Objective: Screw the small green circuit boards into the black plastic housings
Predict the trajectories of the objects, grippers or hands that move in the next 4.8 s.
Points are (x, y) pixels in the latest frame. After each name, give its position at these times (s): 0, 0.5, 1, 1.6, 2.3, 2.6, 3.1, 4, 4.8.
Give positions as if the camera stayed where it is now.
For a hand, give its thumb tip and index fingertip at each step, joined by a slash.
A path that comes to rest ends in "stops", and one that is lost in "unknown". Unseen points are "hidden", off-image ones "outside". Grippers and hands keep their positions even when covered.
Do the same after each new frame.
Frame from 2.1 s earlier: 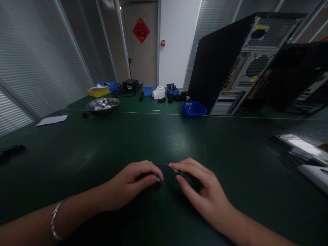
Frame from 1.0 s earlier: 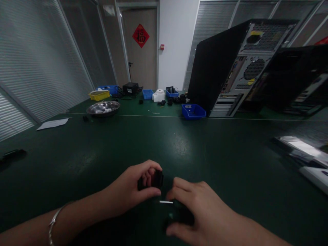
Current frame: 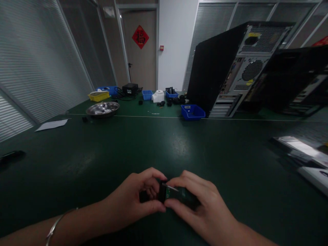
green-handled screwdriver: (183, 194) (182, 196) (181, 199) (180, 202) (181, 198) (182, 182) (174, 187) (174, 187) (176, 191)
black plastic housing: (162, 192) (162, 194) (164, 188) (134, 140) (125, 136) (152, 165) (156, 177) (156, 180) (156, 175)
small green circuit board: (168, 193) (166, 195) (166, 194) hidden hidden (149, 163) (154, 177) (154, 178) (154, 173)
left hand: (167, 212)/(168, 185) (170, 216)/(169, 187) (168, 206)/(171, 180) (133, 140)/(139, 141) (125, 135)/(131, 135) (153, 167)/(158, 161) (157, 183)/(165, 175) (158, 185)/(166, 177) (155, 179)/(165, 169)
right hand: (168, 201)/(166, 190) (165, 204)/(163, 192) (167, 202)/(162, 190) (171, 205)/(161, 191) (171, 201)/(162, 191) (176, 185)/(168, 169) (173, 191)/(160, 180) (172, 191)/(159, 180) (173, 197)/(160, 182)

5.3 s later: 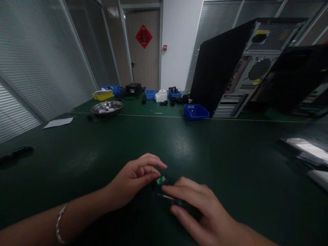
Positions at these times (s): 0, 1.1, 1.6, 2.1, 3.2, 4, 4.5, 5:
green-handled screwdriver: (178, 202) (180, 186) (180, 187) (182, 187) (184, 193) (180, 217) (190, 185) (190, 179)
black plastic housing: (160, 181) (161, 179) (162, 179) (162, 177) (161, 214) (164, 174) (164, 177) (169, 193)
small green circuit board: (160, 180) (158, 177) (161, 178) (160, 175) (173, 217) hidden hidden (180, 195)
left hand: (162, 173)/(167, 170) (159, 182)/(170, 177) (162, 182)/(168, 178) (162, 178)/(167, 174) (173, 245)/(171, 210) (162, 176)/(170, 167) (164, 177)/(171, 173) (171, 188)/(177, 193)
right hand: (176, 207)/(160, 189) (177, 191)/(166, 184) (178, 192)/(166, 185) (177, 189)/(166, 182) (178, 208)/(176, 199) (175, 222)/(170, 220) (178, 187)/(177, 191) (173, 185)/(175, 185)

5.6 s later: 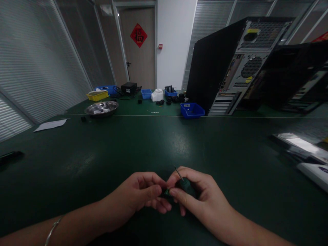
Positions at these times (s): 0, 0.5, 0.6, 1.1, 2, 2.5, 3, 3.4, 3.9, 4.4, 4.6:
green-handled screwdriver: (185, 184) (184, 188) (184, 189) (184, 189) (184, 182) (181, 187) (180, 187) (178, 181) (173, 182) (173, 186) (172, 185)
black plastic housing: (162, 193) (163, 193) (163, 193) (163, 195) (161, 180) (131, 142) (139, 148) (155, 169) (154, 175) (155, 179) (155, 178)
small green circuit board: (167, 193) (167, 195) (166, 195) (166, 196) (159, 182) (157, 178) (156, 174) (154, 171) (154, 174) (154, 178) (154, 177)
left hand: (166, 189)/(169, 192) (166, 188)/(169, 192) (166, 188)/(170, 193) (166, 189)/(169, 195) (159, 179)/(168, 172) (130, 145)/(135, 136) (136, 146)/(140, 139) (156, 172)/(162, 165) (157, 180)/(165, 175) (155, 183)/(164, 180) (156, 182)/(163, 179)
right hand: (167, 189)/(168, 191) (167, 192)/(166, 194) (167, 192)/(166, 195) (167, 196)/(166, 197) (169, 188)/(169, 188) (169, 191)/(166, 191) (169, 192)/(166, 191) (172, 182)/(161, 172) (172, 185)/(158, 172) (171, 189)/(156, 178) (171, 188)/(156, 176)

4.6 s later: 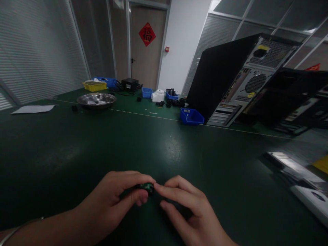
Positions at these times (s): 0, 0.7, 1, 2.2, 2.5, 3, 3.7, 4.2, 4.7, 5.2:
green-handled screwdriver: (167, 200) (168, 203) (171, 200) (170, 202) (171, 197) (170, 200) (169, 203) (174, 197) (176, 195) (174, 204)
black plastic housing: (148, 188) (148, 193) (149, 189) (147, 187) (145, 180) (145, 187) (146, 189) (145, 183) (146, 200) (146, 221)
small green circuit board: (147, 187) (148, 190) (149, 186) (148, 186) (145, 179) (145, 186) (147, 187) (151, 202) (156, 219) (162, 237)
left hand: (149, 194)/(157, 191) (149, 196)/(159, 194) (150, 194)/(159, 183) (151, 196)/(155, 184) (150, 189)/(154, 178) (148, 196)/(158, 188) (151, 197)/(157, 188) (148, 185)/(154, 186) (150, 243)/(169, 234) outside/(156, 217)
right hand: (165, 203)/(150, 187) (167, 205)/(150, 195) (167, 202)/(153, 187) (165, 210)/(153, 190) (167, 201)/(155, 188) (165, 205)/(152, 192) (166, 208)/(151, 194) (168, 201)/(156, 186) (170, 198)/(159, 186) (164, 219)/(164, 210)

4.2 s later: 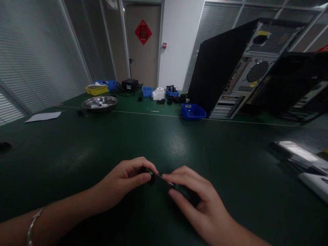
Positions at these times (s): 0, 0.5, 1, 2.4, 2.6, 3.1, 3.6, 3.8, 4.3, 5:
green-handled screwdriver: (177, 187) (179, 186) (179, 194) (183, 195) (184, 199) (175, 206) (180, 201) (182, 192) (182, 187) (171, 191)
black plastic housing: (150, 176) (152, 192) (153, 210) (161, 195) (160, 199) (162, 196) (146, 156) (126, 137) (146, 160) (153, 176)
small green circuit board: (157, 193) (162, 208) (168, 224) (167, 197) (165, 200) hidden hidden hidden hidden (153, 177)
left hand: (152, 178)/(159, 179) (158, 229)/(175, 221) outside/(162, 206) (164, 220)/(168, 189) (164, 226)/(166, 194) (166, 218)/(170, 195) (147, 157)/(153, 154) (130, 137)/(133, 136) (146, 159)/(153, 160) (152, 177)/(162, 173)
right hand: (172, 191)/(160, 178) (174, 189)/(163, 178) (170, 208)/(170, 200) (168, 205)/(173, 199) (167, 208)/(174, 205) (167, 210)/(167, 210) (172, 200)/(168, 198) (175, 190)/(170, 192) (171, 188)/(169, 191) (170, 194)/(155, 181)

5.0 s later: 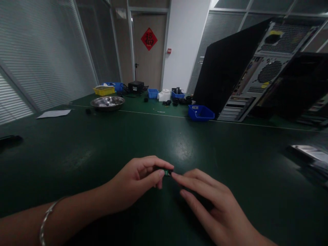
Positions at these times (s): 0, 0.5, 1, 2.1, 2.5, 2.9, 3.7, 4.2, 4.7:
green-handled screwdriver: (187, 189) (186, 193) (187, 194) (191, 199) (190, 195) (189, 192) (196, 189) (198, 187) (194, 195)
black plastic housing: (166, 172) (162, 177) (163, 178) (169, 171) (164, 172) (167, 178) (165, 176) (165, 186) (165, 196)
small green circuit board: (167, 173) (163, 177) (164, 177) (167, 173) (163, 173) (166, 178) hidden hidden (176, 214)
left hand: (166, 173)/(175, 170) (168, 185)/(175, 178) (171, 187)/(177, 180) (169, 183)/(170, 163) (169, 181)/(179, 170) (167, 181)/(177, 174) (166, 174)/(174, 174) (174, 229)/(191, 241) (168, 218)/(172, 193)
right hand: (185, 193)/(169, 177) (185, 196)/(167, 179) (185, 197)/(167, 181) (187, 204)/(171, 184) (185, 201)/(171, 183) (187, 195)/(172, 184) (190, 192)/(177, 182) (190, 186)/(180, 176) (186, 208)/(182, 201)

